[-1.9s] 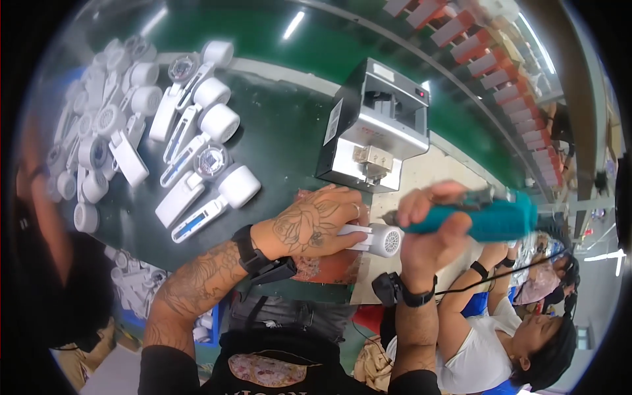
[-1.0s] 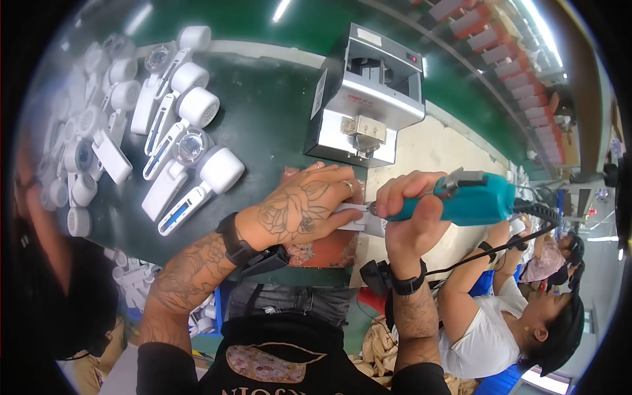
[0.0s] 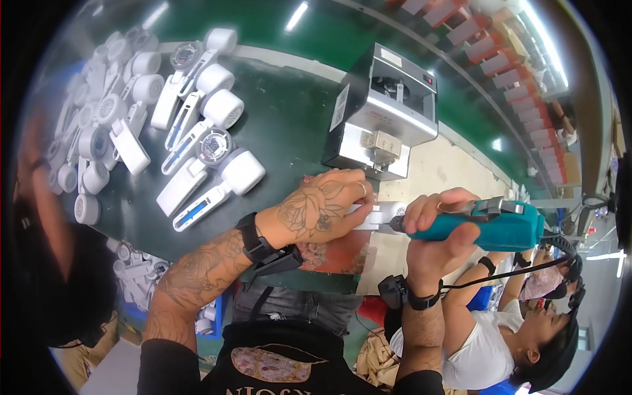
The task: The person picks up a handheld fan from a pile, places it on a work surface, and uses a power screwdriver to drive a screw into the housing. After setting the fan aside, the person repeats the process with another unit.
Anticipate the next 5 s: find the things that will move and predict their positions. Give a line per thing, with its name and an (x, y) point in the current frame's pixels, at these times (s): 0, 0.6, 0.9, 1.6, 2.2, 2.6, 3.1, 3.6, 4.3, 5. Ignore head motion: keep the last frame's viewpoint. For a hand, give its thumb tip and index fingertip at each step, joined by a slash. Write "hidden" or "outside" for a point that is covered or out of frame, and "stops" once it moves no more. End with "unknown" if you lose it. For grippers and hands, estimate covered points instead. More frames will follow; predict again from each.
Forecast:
teal power screwdriver: (472, 226) (461, 234) (465, 228) (492, 217) (478, 210) (472, 210) (477, 208) (478, 205) (460, 283) (462, 275)
white handheld fan: hidden hidden hidden hidden (487, 251) (487, 251) (487, 251) (487, 251) (470, 209) (439, 223)
left hand: (366, 209)/(365, 204) (363, 212)/(366, 206) (364, 208)/(374, 200) (344, 238)/(351, 200) (51, 120)/(73, 86) unknown
right hand: (479, 233)/(444, 189) (455, 242)/(428, 208) (455, 237)/(427, 211) (496, 209)/(484, 191) (476, 206)/(464, 184) (468, 207)/(459, 185) (472, 205)/(460, 183) (473, 201)/(462, 177) (442, 283)/(442, 254) (449, 277)/(444, 249)

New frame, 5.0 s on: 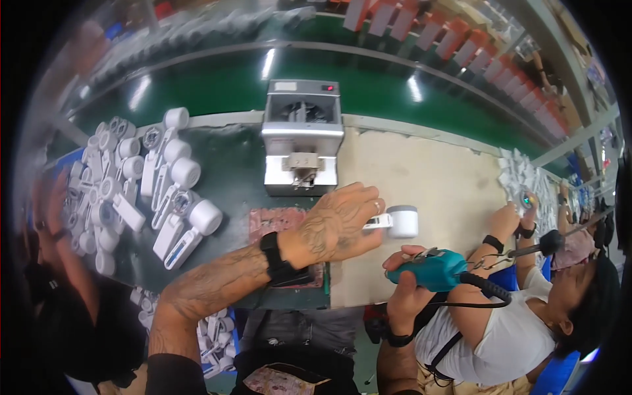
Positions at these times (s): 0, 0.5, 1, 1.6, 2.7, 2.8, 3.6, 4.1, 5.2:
teal power screwdriver: (430, 271) (416, 261) (347, 141) (366, 186) (353, 193) (359, 177) (365, 226) (364, 230) (430, 192)
white handheld fan: (387, 221) (321, 242) (317, 237) (321, 237) (314, 237) (316, 237) (313, 236) (311, 235) (127, 220)
left hand: (377, 231)/(377, 212) (306, 252)/(302, 237) (309, 248)/(306, 230) (308, 249)/(307, 230) (310, 249)/(310, 225) (306, 246)/(305, 229) (307, 245)/(307, 227) (305, 244)/(310, 224) (139, 220)/(163, 221)
right hand: (405, 276)/(407, 248) (420, 277)/(382, 245) (331, 139)/(322, 127) (351, 188)/(336, 169) (334, 203)/(331, 191) (340, 175)/(328, 164) (348, 240)/(343, 202) (337, 238)/(337, 218) (424, 188)/(414, 162)

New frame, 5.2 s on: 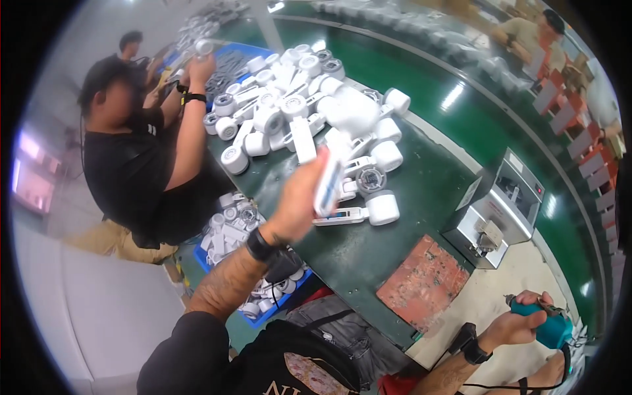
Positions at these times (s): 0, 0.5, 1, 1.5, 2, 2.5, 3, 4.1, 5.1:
teal power screwdriver: (541, 323) (537, 318) (536, 321) (532, 317) (533, 325) (528, 325) outside (547, 239) (533, 292)
white handheld fan: (339, 153) (247, 100) hidden hidden hidden hidden hidden hidden hidden
white handheld fan: hidden hidden (527, 294) (527, 294) (527, 294) (527, 294) (516, 304) (449, 301) (453, 299)
left hand: (326, 159)/(345, 179) (246, 91)/(252, 102) (447, 172)/(448, 150) (462, 220)/(465, 195) (460, 218)/(465, 200) (471, 216)/(476, 198) (515, 321)/(512, 301) (439, 310)/(456, 290) (445, 304)/(455, 284)
right hand: (544, 318)/(546, 292) (536, 316)/(538, 289) (532, 318)/(535, 292) (531, 316)/(533, 286) (531, 329)/(534, 297) (518, 319)/(522, 292) outside/(494, 364) (542, 235)/(526, 219) (530, 294)/(514, 268)

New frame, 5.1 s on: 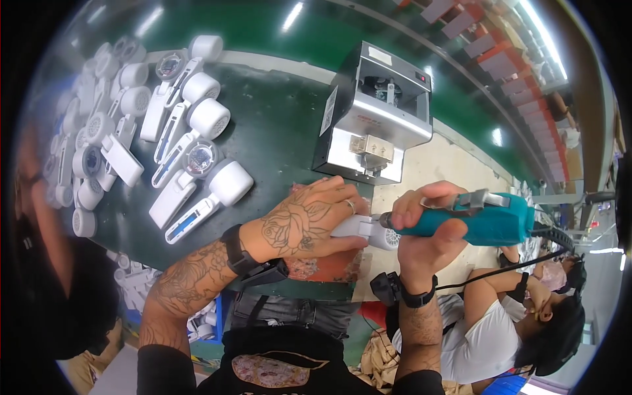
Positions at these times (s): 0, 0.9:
teal power screwdriver: (466, 220) (470, 234)
left hand: (360, 241)/(359, 215) (359, 229)/(358, 223)
right hand: (466, 235)/(427, 186) (482, 255)/(432, 197)

